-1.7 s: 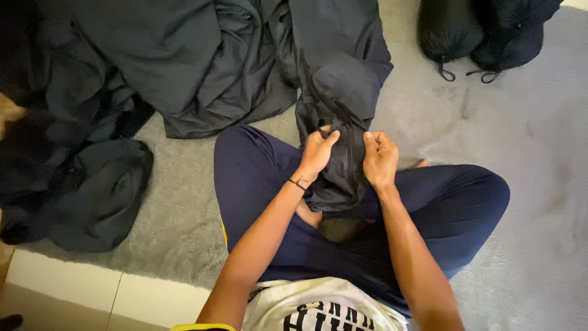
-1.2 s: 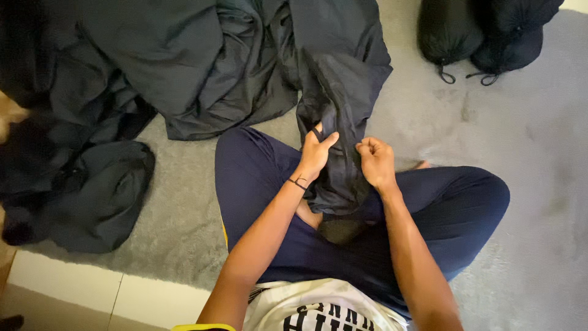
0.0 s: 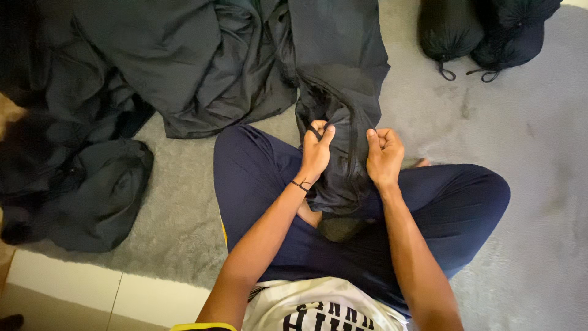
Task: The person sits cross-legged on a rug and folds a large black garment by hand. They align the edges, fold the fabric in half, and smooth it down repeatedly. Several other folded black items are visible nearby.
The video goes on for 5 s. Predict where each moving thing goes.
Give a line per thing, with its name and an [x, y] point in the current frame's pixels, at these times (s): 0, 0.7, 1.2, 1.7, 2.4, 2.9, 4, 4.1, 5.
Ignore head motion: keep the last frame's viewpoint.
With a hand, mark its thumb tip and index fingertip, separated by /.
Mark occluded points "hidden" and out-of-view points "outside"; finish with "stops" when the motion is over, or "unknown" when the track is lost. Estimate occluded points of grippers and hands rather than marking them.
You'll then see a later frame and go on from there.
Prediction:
left hand: [329, 128]/[330, 129] [332, 130]/[332, 131] [336, 128]/[338, 136] [331, 126]/[333, 129] [346, 135]/[345, 132] [344, 132]/[340, 112] [335, 101]/[331, 92] [337, 99]/[333, 83] [356, 104]/[356, 91]
right hand: [373, 131]/[371, 138] [373, 131]/[371, 139] [367, 134]/[366, 142] [364, 136]/[362, 144] [368, 133]/[362, 137] [375, 132]/[371, 137] [362, 139]/[361, 144] [360, 140]/[359, 144] [380, 117]/[379, 124]

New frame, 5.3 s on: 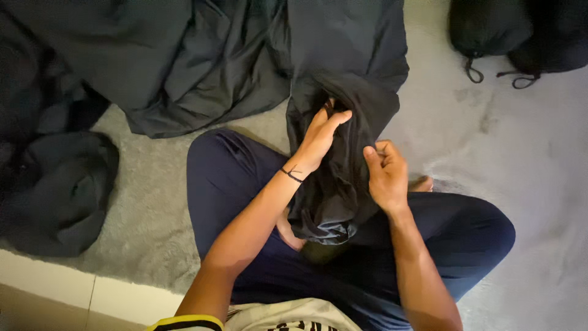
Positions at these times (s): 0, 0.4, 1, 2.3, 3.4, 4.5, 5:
left hand: [354, 113]/[345, 94] [363, 117]/[370, 93] [364, 118]/[372, 95] [351, 107]/[359, 87] [360, 118]/[369, 97] [360, 122]/[361, 94] [371, 126]/[378, 109]
right hand: [372, 149]/[368, 154] [373, 149]/[370, 161] [385, 144]/[390, 144] [378, 147]/[378, 158] [390, 142]/[394, 139] [373, 149]/[375, 148] [387, 140]/[380, 146]

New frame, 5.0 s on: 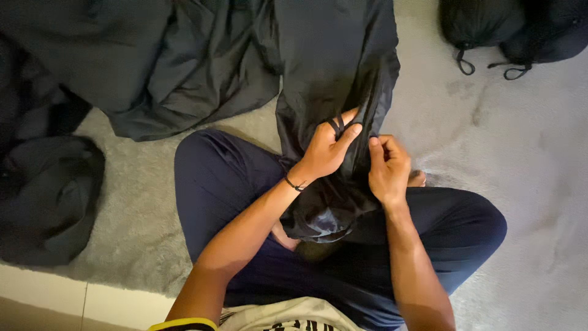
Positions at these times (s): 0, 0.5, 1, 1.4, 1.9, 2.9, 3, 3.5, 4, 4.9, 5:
left hand: [360, 125]/[367, 107] [354, 118]/[363, 101] [343, 113]/[353, 95] [339, 110]/[349, 93] [335, 108]/[343, 89] [355, 127]/[366, 109] [354, 126]/[365, 108] [353, 129]/[360, 105] [359, 124]/[354, 104] [366, 142]/[362, 144] [362, 137]/[358, 140]
right hand: [377, 138]/[371, 144] [383, 139]/[382, 146] [374, 141]/[372, 148] [371, 142]/[370, 149] [368, 145]/[373, 150] [391, 137]/[385, 144] [390, 137]/[385, 146] [388, 137]/[386, 148] [374, 142]/[376, 152] [383, 139]/[376, 138] [387, 139]/[383, 139]

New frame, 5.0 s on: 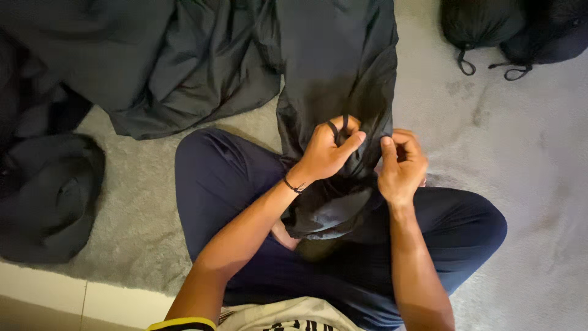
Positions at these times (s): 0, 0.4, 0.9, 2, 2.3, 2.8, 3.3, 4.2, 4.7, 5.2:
left hand: [363, 136]/[358, 139] [360, 127]/[354, 127] [358, 127]/[357, 118] [364, 137]/[362, 127] [365, 136]/[362, 135] [359, 128]/[357, 133] [356, 127]/[352, 133] [356, 162]/[345, 166] [344, 144]/[335, 155] [340, 137]/[334, 152]
right hand: [388, 138]/[383, 138] [388, 139]/[387, 141] [384, 140]/[386, 142] [379, 139]/[379, 136] [376, 140]/[375, 141] [381, 142]/[380, 146] [380, 142]/[381, 145] [369, 158]/[372, 169] [336, 167]/[348, 169] [342, 157]/[346, 161]

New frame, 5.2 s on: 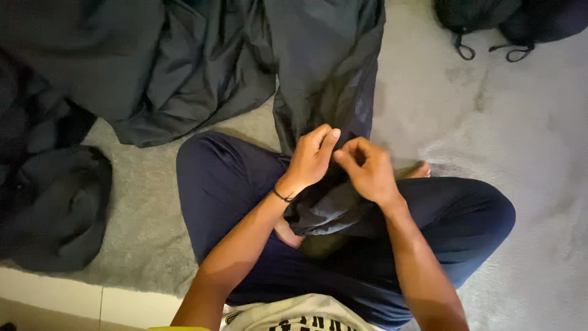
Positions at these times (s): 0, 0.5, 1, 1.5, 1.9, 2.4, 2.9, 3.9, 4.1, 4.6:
left hand: [336, 132]/[331, 147] [346, 137]/[342, 148] [342, 135]/[339, 143] [342, 138]/[339, 145] [339, 137]/[338, 145] [334, 131]/[334, 145] [341, 134]/[332, 150] [324, 123]/[322, 143] [334, 130]/[330, 148] [330, 127]/[328, 143]
right hand: [339, 151]/[344, 155] [360, 140]/[356, 148] [371, 139]/[368, 148] [358, 140]/[355, 148] [356, 143]/[355, 150] [345, 152]/[343, 160] [362, 140]/[358, 152] [355, 143]/[350, 165] [359, 143]/[349, 169] [361, 142]/[358, 165]

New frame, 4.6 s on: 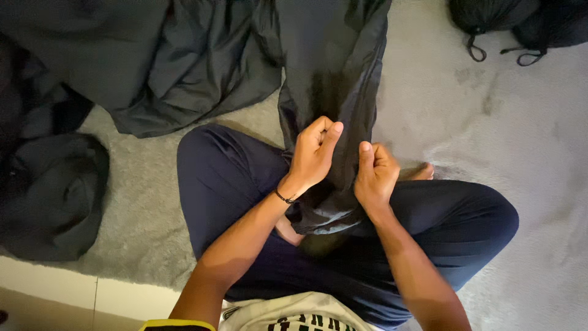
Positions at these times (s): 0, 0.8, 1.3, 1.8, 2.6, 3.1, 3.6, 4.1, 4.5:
left hand: [338, 125]/[335, 142] [338, 127]/[332, 143] [331, 122]/[326, 116] [327, 124]/[335, 115] [327, 127]/[329, 135] [335, 122]/[333, 130] [327, 118]/[325, 128] [328, 121]/[324, 120] [329, 124]/[324, 119]
right hand: [369, 142]/[364, 165] [366, 142]/[364, 164] [335, 157]/[343, 176] [362, 142]/[351, 170] [365, 140]/[371, 154] [357, 141]/[363, 154] stops

